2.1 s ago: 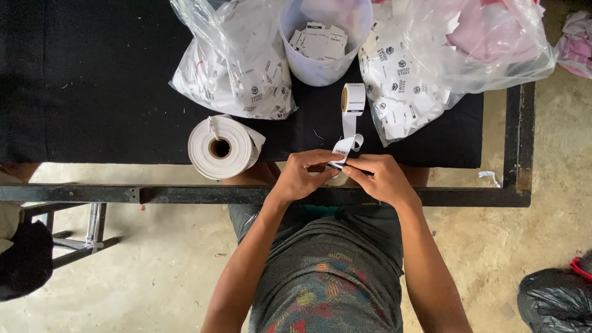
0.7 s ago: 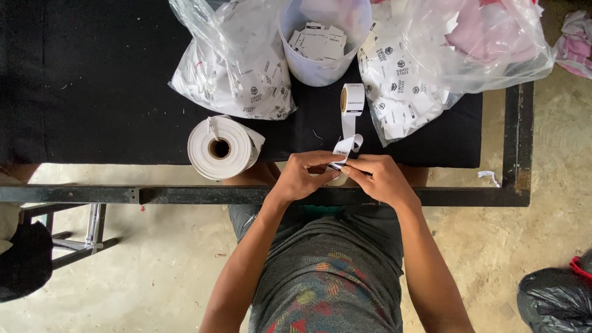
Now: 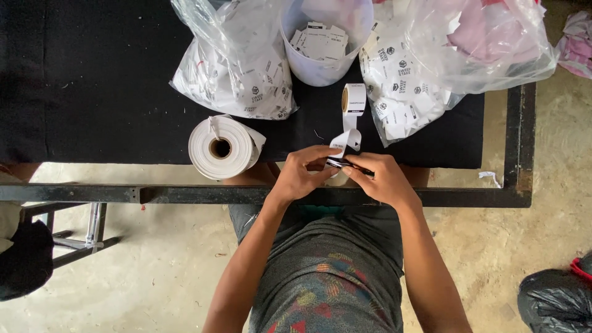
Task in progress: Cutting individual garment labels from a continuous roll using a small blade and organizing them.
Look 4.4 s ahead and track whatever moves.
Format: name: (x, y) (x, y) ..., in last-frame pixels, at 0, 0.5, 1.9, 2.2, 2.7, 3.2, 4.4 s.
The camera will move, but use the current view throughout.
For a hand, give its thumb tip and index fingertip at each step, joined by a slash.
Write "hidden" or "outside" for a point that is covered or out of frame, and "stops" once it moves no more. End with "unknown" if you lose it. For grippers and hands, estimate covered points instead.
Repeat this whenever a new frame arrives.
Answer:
white printed label roll with trailing strip: (350, 122) (351, 119) (352, 116) (354, 110) (354, 110) (354, 110) (352, 122)
small black thread snips: (350, 165) (355, 163) (361, 165) (361, 166) (363, 166) (364, 167) (361, 157)
small white cut label: hidden (328, 156) (299, 132) (317, 94) (344, 37) hidden hidden
left hand: (337, 171)/(341, 149) (333, 160)/(335, 149) (304, 133)/(305, 129) (315, 28)/(322, 20) (331, 33)/(340, 37) (362, 6)/(360, 23) (333, 149)/(327, 146)
right hand: (346, 167)/(341, 157) (340, 174)/(343, 162) (349, 166)/(349, 165) (348, 167)/(346, 162) (351, 167)/(350, 168) (351, 167)/(348, 167) (350, 164)/(350, 143)

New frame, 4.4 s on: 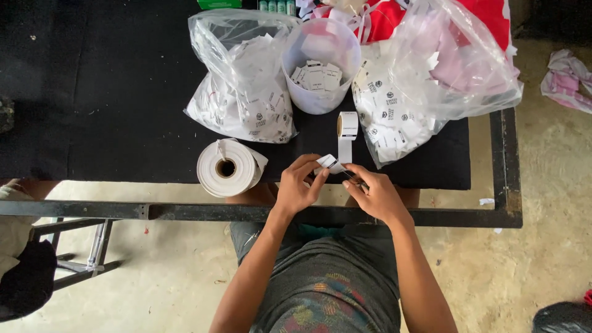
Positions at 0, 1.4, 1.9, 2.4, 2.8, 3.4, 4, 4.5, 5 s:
small black thread snips: (355, 178) (362, 180) (359, 177) (361, 181) (363, 181) (363, 183) stops
left hand: (328, 169)/(324, 167) (337, 175)/(336, 173) (334, 173)/(335, 168) (340, 178)/(341, 172) (338, 179)/(339, 173) (340, 178)/(343, 170) (339, 177)/(343, 171) (342, 179)/(344, 175) (340, 179)/(342, 178)
right hand: (344, 184)/(344, 165) (349, 179)/(348, 176) (348, 182)/(356, 168) (347, 182)/(346, 170) (351, 179)/(349, 170) (349, 178)/(346, 170) (350, 178)/(344, 173) (349, 177)/(344, 174) (349, 178)/(346, 179)

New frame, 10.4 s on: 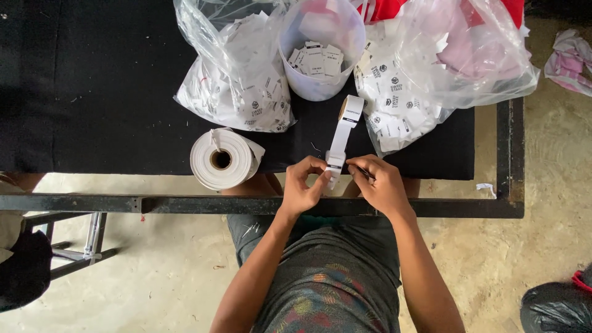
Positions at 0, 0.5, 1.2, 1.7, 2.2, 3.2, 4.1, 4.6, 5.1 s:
small black thread snips: (364, 172) (352, 174) (352, 172) (353, 174) stops
left hand: (328, 172)/(327, 173) (332, 170)/(322, 165) (331, 168)/(333, 161) (332, 169)/(333, 161) (336, 171)/(338, 163) (337, 173)/(340, 165) stops
right hand: (350, 168)/(346, 165) (345, 179)/(343, 171) (346, 175)/(341, 167) (345, 177)/(342, 168) (346, 177)/(342, 168) stops

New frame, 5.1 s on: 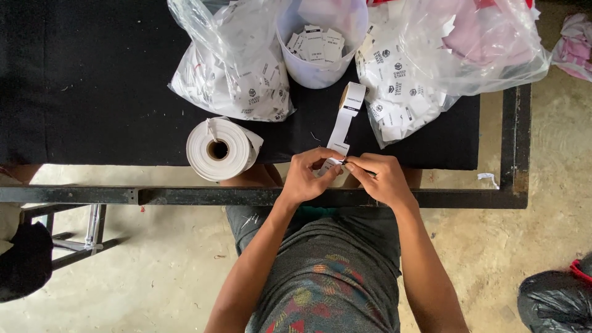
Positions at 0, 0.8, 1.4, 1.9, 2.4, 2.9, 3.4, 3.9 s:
white printed label roll with trailing strip: (344, 121) (345, 120) (344, 122) (341, 123) (338, 129) (328, 118) (330, 121) (330, 123)
small black thread snips: (356, 166) (364, 167) (371, 155) (363, 148) (367, 163) (357, 163) stops
left hand: (339, 167)/(344, 156) (332, 165)/(343, 141) (324, 158)/(321, 137) (341, 170)/(340, 167) (339, 170)/(335, 167) (338, 164)/(335, 148) (339, 165)/(342, 154) (338, 165)/(343, 154)
right hand: (350, 164)/(340, 159) (349, 165)/(346, 162) (360, 152)/(355, 150) (356, 147)/(348, 147) (352, 166)/(352, 154) (349, 164)/(348, 158) (345, 168)/(344, 162) (348, 166)/(343, 165)

